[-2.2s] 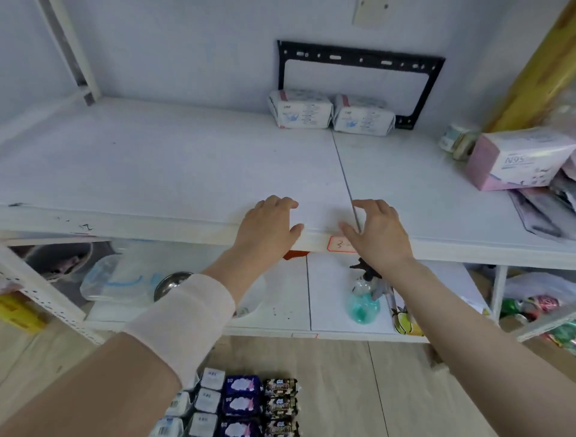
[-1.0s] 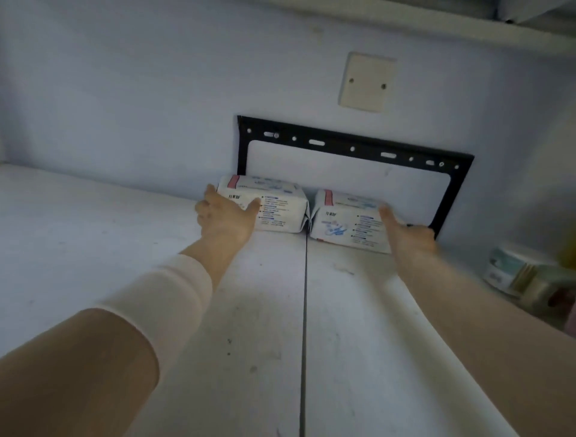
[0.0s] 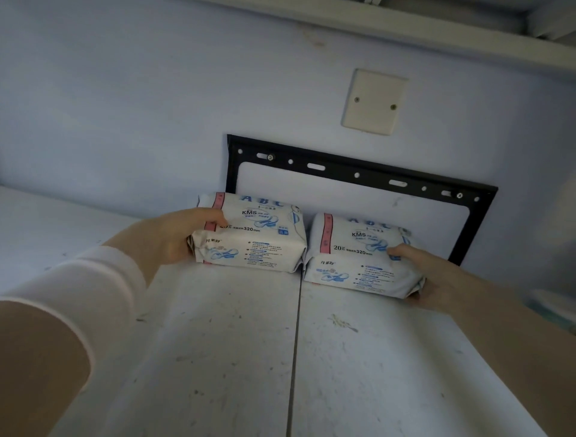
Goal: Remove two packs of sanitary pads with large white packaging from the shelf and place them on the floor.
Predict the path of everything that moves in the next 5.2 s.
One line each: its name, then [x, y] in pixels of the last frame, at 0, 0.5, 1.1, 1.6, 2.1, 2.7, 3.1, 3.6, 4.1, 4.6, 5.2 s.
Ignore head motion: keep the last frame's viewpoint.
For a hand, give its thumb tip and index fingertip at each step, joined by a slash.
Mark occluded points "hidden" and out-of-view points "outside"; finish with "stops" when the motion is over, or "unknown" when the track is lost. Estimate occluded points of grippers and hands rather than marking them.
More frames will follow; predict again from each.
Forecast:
large white ABC sanitary pad pack: [250, 232] [248, 230] outside hidden hidden hidden hidden hidden hidden hidden hidden
left hand: [232, 232]/[233, 228] [235, 221]/[227, 220] outside unknown
right hand: [378, 253]/[378, 260] [391, 243]/[392, 254] unknown

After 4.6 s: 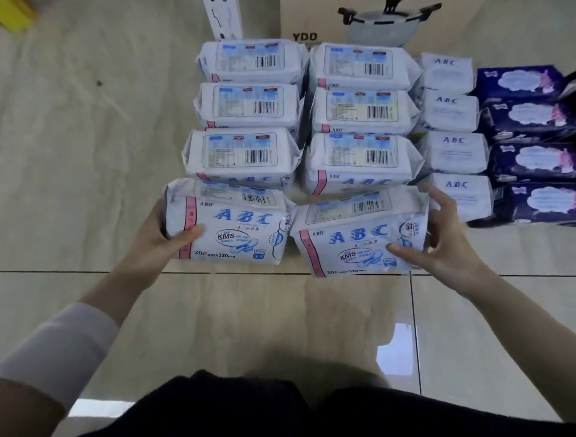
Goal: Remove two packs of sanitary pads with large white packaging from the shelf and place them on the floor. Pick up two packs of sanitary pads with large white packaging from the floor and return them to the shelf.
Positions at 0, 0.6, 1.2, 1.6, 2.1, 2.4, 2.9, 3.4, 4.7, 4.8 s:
large white ABC sanitary pad pack: [229, 223] [239, 213] [242, 205] [242, 208] [242, 208] [242, 208] [242, 208] [241, 206] hidden hidden
large white ABC sanitary pad pack: [360, 232] [363, 239] [365, 219] [348, 227] [348, 227] [348, 227] [348, 227] [353, 208] hidden hidden
left hand: [203, 226]/[197, 199] [228, 243]/[216, 204] [224, 233]/[204, 190] [216, 237]/[179, 184] [196, 225]/[166, 168] [202, 228]/[181, 175] [216, 242]/[192, 186] [231, 232]/[211, 195] unknown
right hand: [389, 245]/[419, 186] [384, 252]/[408, 215] [384, 237]/[411, 201] [377, 239]/[417, 197] [334, 202]/[359, 156] [309, 193]/[324, 146] [388, 252]/[415, 188] [377, 238]/[408, 189] unknown

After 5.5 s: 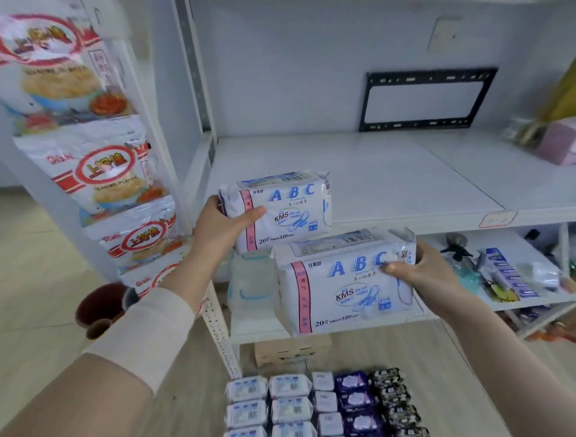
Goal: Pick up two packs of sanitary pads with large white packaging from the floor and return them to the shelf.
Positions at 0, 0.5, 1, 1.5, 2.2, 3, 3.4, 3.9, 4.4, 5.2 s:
large white ABC sanitary pad pack: [277, 211] [270, 161] [262, 151] [260, 145] [261, 141] [260, 142] [259, 143] [259, 143] [259, 143] hidden
large white ABC sanitary pad pack: [347, 282] [356, 164] [333, 141] [322, 140] [320, 138] [320, 141] [321, 140] [321, 140] [321, 140] hidden
left hand: [263, 207]/[241, 195] [260, 160]/[250, 151] [247, 151]/[244, 141] [244, 141]/[242, 131] [250, 140]/[249, 129] [243, 136]/[246, 129] [243, 135]/[241, 130] [233, 142]/[210, 142] [246, 187]/[228, 173] outside/[228, 435]
right hand: [384, 273]/[380, 231] [373, 169]/[375, 154] [351, 143]/[352, 129] [337, 140]/[338, 127] [334, 133]/[345, 117] [343, 125]/[341, 124] [344, 125]/[346, 124] [350, 131]/[366, 128] [342, 183]/[360, 164] outside

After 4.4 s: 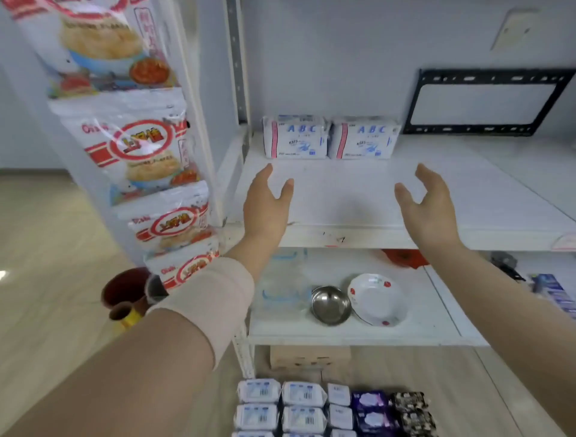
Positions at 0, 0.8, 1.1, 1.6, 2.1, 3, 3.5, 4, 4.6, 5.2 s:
large white ABC sanitary pad pack: [253, 434] [253, 434] [253, 434] [253, 434] [253, 434] outside outside outside [335, 367] [368, 235]
large white ABC sanitary pad pack: [303, 435] [303, 435] [303, 435] [303, 435] [303, 435] outside outside outside outside [456, 347]
left hand: [287, 178]/[268, 161] outside outside outside outside outside outside [251, 436]/[242, 426] [306, 346]/[297, 337] [338, 215]/[325, 205]
right hand: [398, 181]/[419, 161] outside outside outside outside outside outside/[305, 435] outside outside [505, 343]/[468, 303]

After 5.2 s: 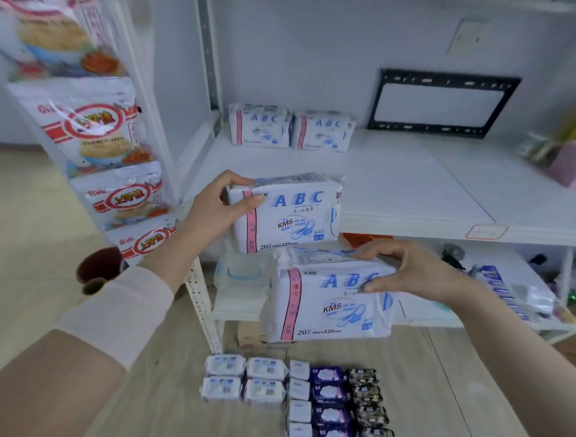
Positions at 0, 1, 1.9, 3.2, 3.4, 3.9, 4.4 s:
large white ABC sanitary pad pack: [287, 213] [271, 138] [263, 138] [255, 137] stops
large white ABC sanitary pad pack: [331, 296] [355, 151] [330, 143] stops
left hand: [262, 194]/[254, 186] [253, 129]/[252, 116] [243, 135]/[246, 121] [243, 142]/[236, 119] [243, 142]/[237, 118] [240, 146]/[213, 130] [272, 214]/[261, 185]
right hand: [365, 293]/[351, 266] [371, 156]/[371, 143] [342, 150]/[342, 128] [331, 154]/[355, 134] [332, 154]/[356, 134] [343, 156]/[377, 144] [326, 231]/[345, 205]

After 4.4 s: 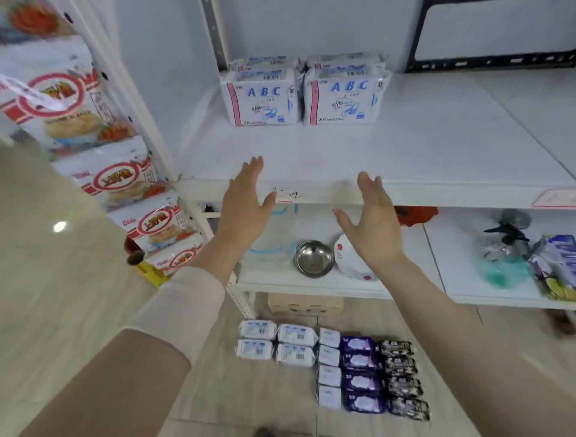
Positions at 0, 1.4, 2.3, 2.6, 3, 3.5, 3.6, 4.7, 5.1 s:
large white ABC sanitary pad pack: [255, 349] [255, 349] [256, 353] [250, 356] [224, 368] [171, 391] [165, 390] [271, 189] [262, 126]
large white ABC sanitary pad pack: [295, 355] [295, 355] [291, 357] [289, 356] [274, 349] [256, 322] [254, 315] [361, 131] [387, 106]
left hand: [271, 189]/[257, 155] [245, 373]/[247, 352] [246, 367]/[250, 348] [241, 367]/[243, 351] [211, 384]/[216, 365] [148, 412]/[164, 374] [136, 409]/[159, 368] [235, 194]/[260, 155] [239, 132]/[249, 97]
right hand: [336, 207]/[362, 173] [275, 387]/[285, 361] [296, 370]/[294, 348] [293, 369]/[294, 351] [277, 359]/[284, 340] [254, 336]/[275, 306] [255, 327]/[273, 296] [371, 136]/[380, 97] [395, 112]/[399, 79]

